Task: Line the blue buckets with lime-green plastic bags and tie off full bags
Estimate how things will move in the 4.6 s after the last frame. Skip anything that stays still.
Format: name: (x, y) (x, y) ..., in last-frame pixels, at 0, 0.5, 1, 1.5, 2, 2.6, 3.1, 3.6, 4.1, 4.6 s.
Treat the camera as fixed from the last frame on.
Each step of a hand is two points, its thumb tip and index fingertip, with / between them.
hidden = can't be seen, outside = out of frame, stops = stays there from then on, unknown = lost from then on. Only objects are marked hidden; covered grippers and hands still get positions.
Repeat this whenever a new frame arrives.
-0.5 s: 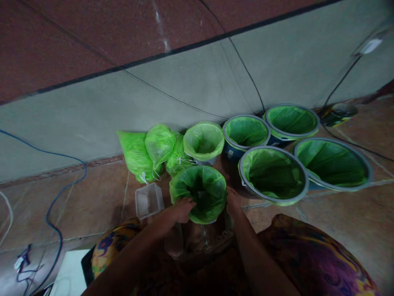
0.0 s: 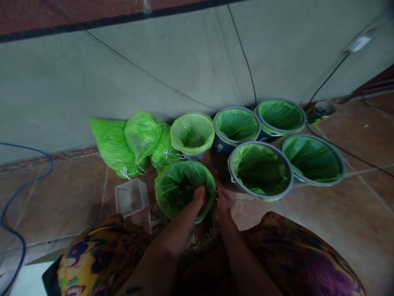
bucket lined with lime-green bag: (185, 191) (186, 191) (187, 193) (183, 195) (182, 195) (182, 196) (180, 195) (181, 196) (180, 196) (182, 198)
right hand: (219, 190)/(217, 190) (212, 188)/(213, 186) (209, 187)/(208, 186) (210, 189)/(213, 187) (200, 174)/(200, 171) (199, 176)/(198, 172) (202, 196)/(204, 195) (199, 167)/(197, 167) (194, 164)/(192, 162) (191, 172)/(189, 170)

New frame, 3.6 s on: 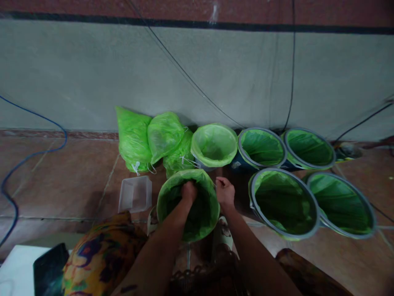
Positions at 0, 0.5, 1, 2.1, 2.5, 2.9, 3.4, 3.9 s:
grey plastic bucket rim ring: (285, 203) (285, 203) (285, 203) (282, 201) (300, 193) (192, 226) (188, 205) (189, 205)
left hand: (193, 187)/(194, 188) (191, 171)/(191, 170) (187, 178)/(191, 174) (185, 183)/(190, 178) (185, 185)/(187, 182) (169, 183)/(170, 181) (160, 186)/(164, 184) (159, 195)/(160, 194)
right hand: (218, 181)/(215, 180) (213, 177)/(210, 174) (206, 183)/(204, 181) (254, 197)/(253, 196) (274, 211)/(267, 202) (192, 273)/(188, 266) (220, 208)/(223, 198) (215, 203)/(217, 192)

